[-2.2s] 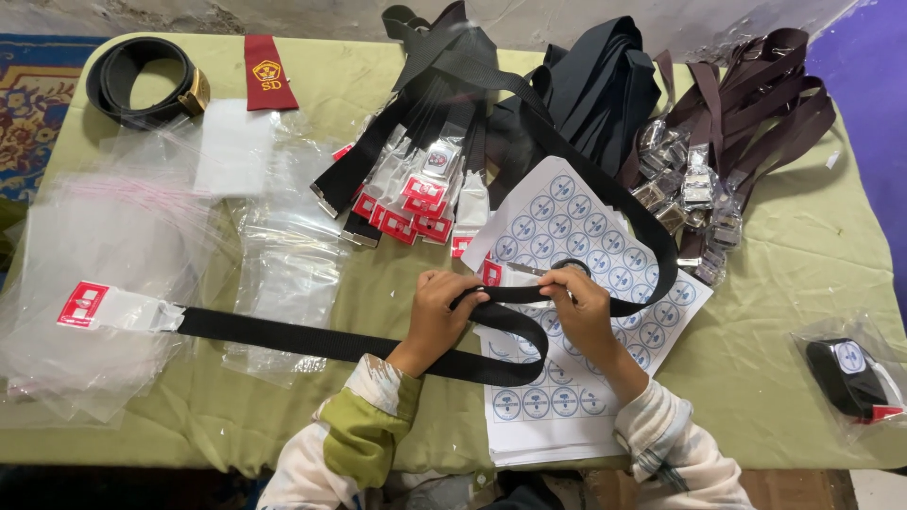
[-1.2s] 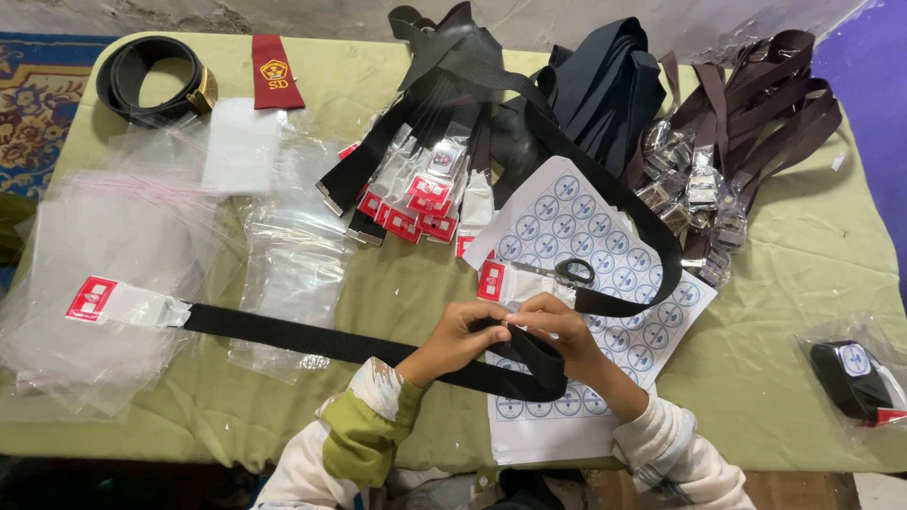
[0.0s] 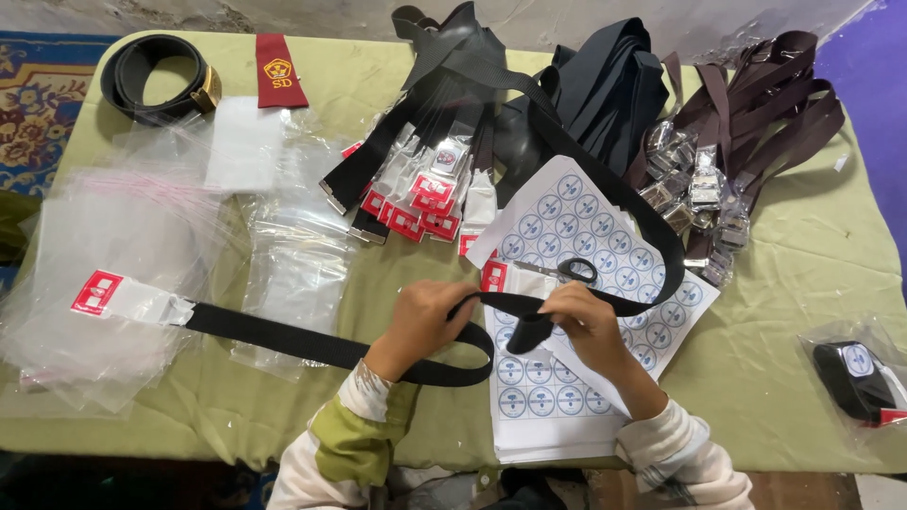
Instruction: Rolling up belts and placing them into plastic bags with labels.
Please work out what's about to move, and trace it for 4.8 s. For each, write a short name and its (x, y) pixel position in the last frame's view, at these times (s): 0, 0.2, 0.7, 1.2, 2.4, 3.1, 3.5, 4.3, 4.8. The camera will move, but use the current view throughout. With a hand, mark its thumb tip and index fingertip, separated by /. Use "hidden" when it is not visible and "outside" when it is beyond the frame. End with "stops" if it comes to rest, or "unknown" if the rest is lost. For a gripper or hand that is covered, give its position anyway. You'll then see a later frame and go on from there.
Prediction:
left hand: (475, 300)/(479, 289) (474, 299)/(478, 291) (491, 305)/(483, 291) (489, 303)/(479, 287) (492, 305)/(481, 290) (487, 307)/(479, 292) (493, 334)/(495, 318) (474, 307)/(488, 306) (485, 305)/(481, 294)
right hand: (550, 313)/(538, 312) (524, 297)/(519, 298) (526, 293)/(522, 290) (526, 295)/(526, 290) (522, 296)/(534, 287) (511, 336)/(519, 327) (514, 342)/(489, 337) (552, 339)/(543, 331) (528, 317)/(531, 317)

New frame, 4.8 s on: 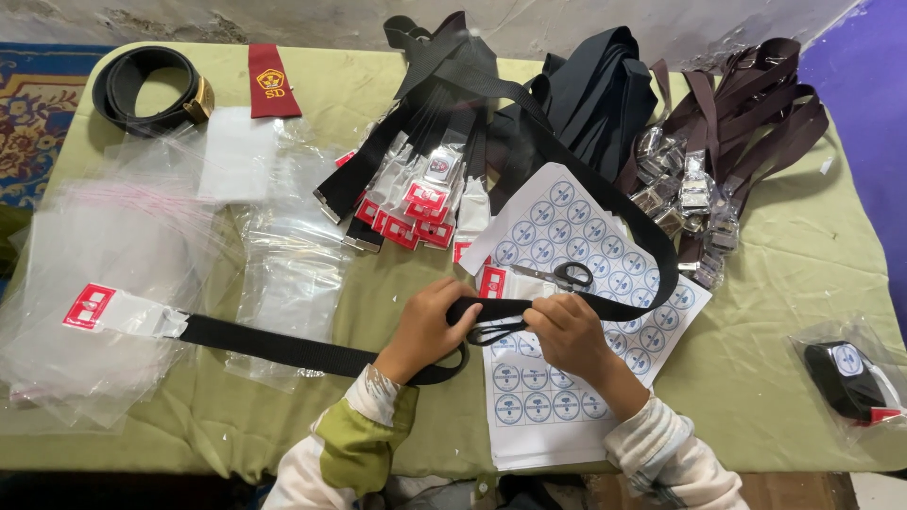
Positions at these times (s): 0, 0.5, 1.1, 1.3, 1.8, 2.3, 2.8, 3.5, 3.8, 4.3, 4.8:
black belt with silver buckle and red tag: (347, 361) (342, 361) (346, 358) (345, 358) (345, 364) (344, 359) (342, 359) (340, 358) (340, 359) (340, 357) (350, 323)
left hand: (480, 308)/(476, 298) (479, 315)/(475, 304) (490, 311)/(475, 294) (493, 314)/(479, 294) (481, 329)/(467, 311) (481, 312)/(461, 309) (485, 319)/(473, 309) (488, 324)/(476, 311) (488, 325)/(481, 312) (472, 320)/(494, 320) (466, 308)/(464, 301)
right hand: (523, 320)/(526, 320) (535, 303)/(529, 302) (530, 295)/(530, 293) (533, 295)/(532, 292) (521, 308)/(523, 302) (521, 308)/(521, 297) (510, 343)/(507, 342) (504, 330)/(484, 328) (501, 332)/(485, 332) (541, 335)/(527, 349) (526, 343)/(525, 342)

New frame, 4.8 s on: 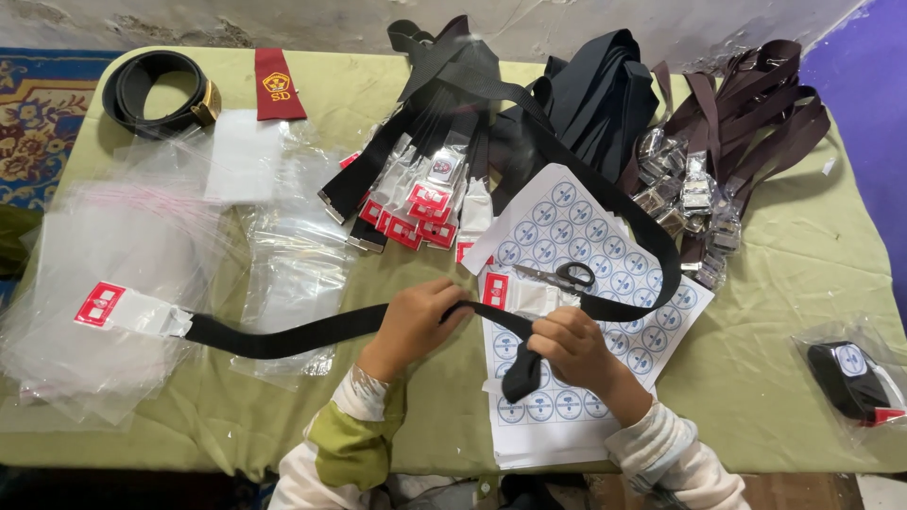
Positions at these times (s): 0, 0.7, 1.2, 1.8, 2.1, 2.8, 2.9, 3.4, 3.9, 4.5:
black belt with silver buckle and red tag: (354, 323) (364, 319) (364, 321) (363, 326) (364, 326) (368, 317) (368, 317) (371, 318) (377, 318) (383, 315)
left hand: (470, 309)/(467, 302) (483, 326)/(467, 308) (480, 320)/(466, 311) (480, 317)/(468, 306) (483, 315)/(468, 304) (480, 311)/(478, 296) (480, 311)/(480, 295) (482, 319)/(497, 290) (489, 321)/(487, 301) (483, 313)/(469, 302)
right hand: (529, 344)/(528, 343) (517, 319)/(513, 305) (516, 313)/(522, 283) (508, 324)/(516, 295) (509, 320)/(515, 301) (513, 347)/(493, 331) (511, 340)/(495, 329) (504, 340)/(485, 328) (503, 347)/(503, 336) (513, 322)/(521, 309)

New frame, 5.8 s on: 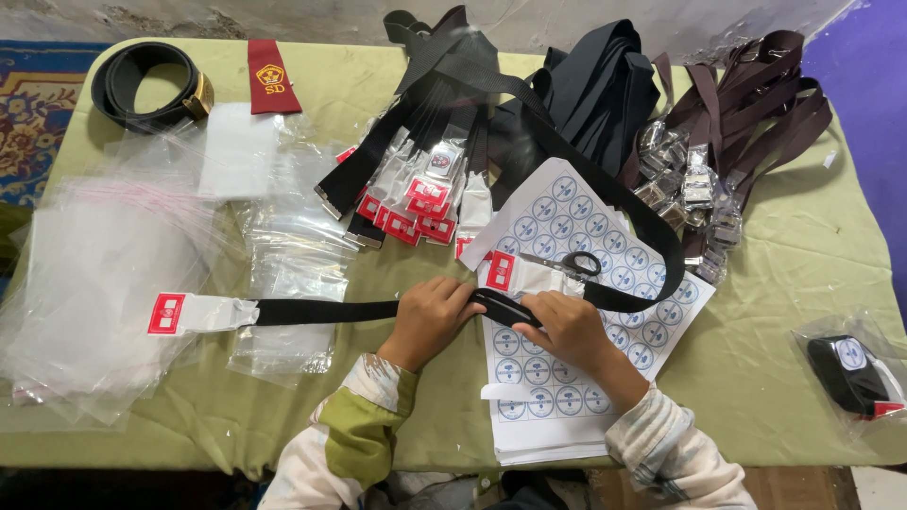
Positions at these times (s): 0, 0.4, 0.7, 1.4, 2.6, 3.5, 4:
black belt with silver buckle and red tag: (385, 310) (388, 307) (396, 314) (400, 315) (488, 304) (494, 349) (488, 357)
left hand: (485, 304)/(470, 288) (485, 299)/(473, 283) (487, 306)/(489, 296) (489, 310)/(482, 303) (492, 308)/(476, 297) (491, 311)/(492, 302) (498, 317)/(492, 302)
right hand: (515, 323)/(525, 304) (515, 327)/(504, 320) (506, 335)/(496, 317) (501, 344)/(511, 327) (519, 314)/(524, 295) (512, 331)/(494, 326) (509, 342)/(490, 329)

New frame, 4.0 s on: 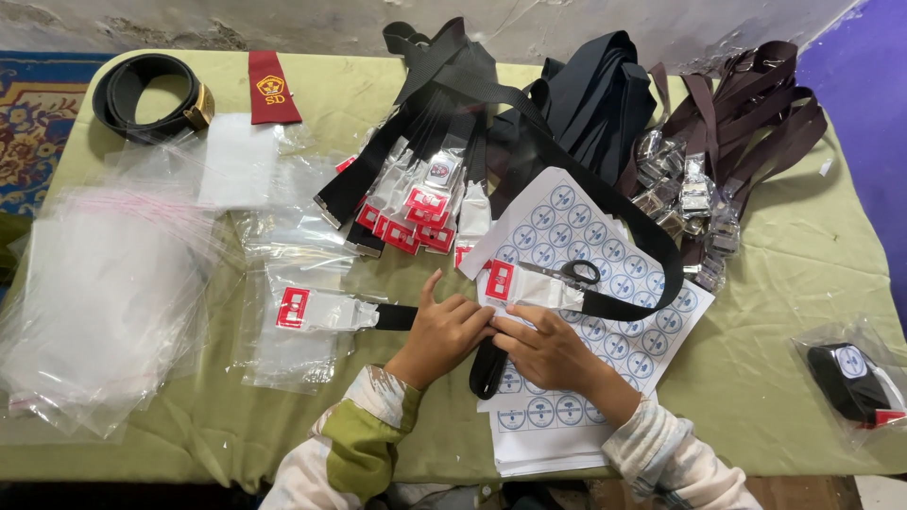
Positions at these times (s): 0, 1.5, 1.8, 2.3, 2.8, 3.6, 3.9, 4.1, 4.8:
black belt with silver buckle and red tag: (488, 364) (501, 318) (501, 313) (505, 318) (492, 339) (486, 353) (493, 341) (497, 335) (503, 328)
left hand: (496, 324)/(490, 309) (490, 333)/(478, 307) (492, 320)/(478, 301) (486, 308)/(465, 309) (481, 308)/(482, 296) (496, 326)/(480, 303) (492, 318)/(472, 299) (490, 313)/(469, 294) (493, 340)/(475, 302)
right hand: (508, 349)/(489, 336) (522, 325)/(530, 300) (522, 324)/(519, 298) (517, 332)/(519, 307) (512, 354)/(493, 336) (498, 365)/(492, 334) (504, 356)/(511, 327) (504, 349)/(517, 322) (509, 337)/(523, 315)

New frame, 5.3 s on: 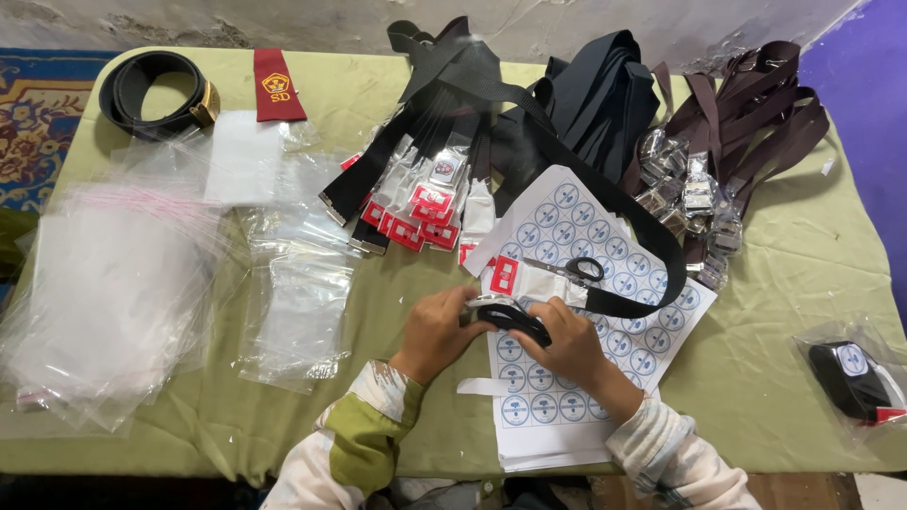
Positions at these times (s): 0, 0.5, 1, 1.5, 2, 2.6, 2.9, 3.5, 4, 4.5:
black belt with silver buckle and red tag: (510, 317) (511, 318) (507, 313) (503, 320) (508, 316) (512, 313) (494, 312) (503, 347) (509, 356) (498, 328)
left hand: (493, 329)/(473, 292) (494, 327)/(474, 312) (497, 321)/(479, 312) (491, 315)/(473, 316) (498, 322)/(473, 319) (504, 324)/(500, 318) (482, 310)/(483, 303) (497, 322)/(500, 320) (508, 333)/(509, 316) (482, 309)/(480, 308)
right hand: (514, 330)/(529, 315) (513, 333)/(528, 323) (509, 339)/(528, 334) (506, 337)/(524, 324) (509, 324)/(520, 305) (525, 335)/(518, 345) (504, 368)/(503, 362) (513, 340)/(527, 304) (520, 331)/(523, 315) (535, 341)/(528, 321)

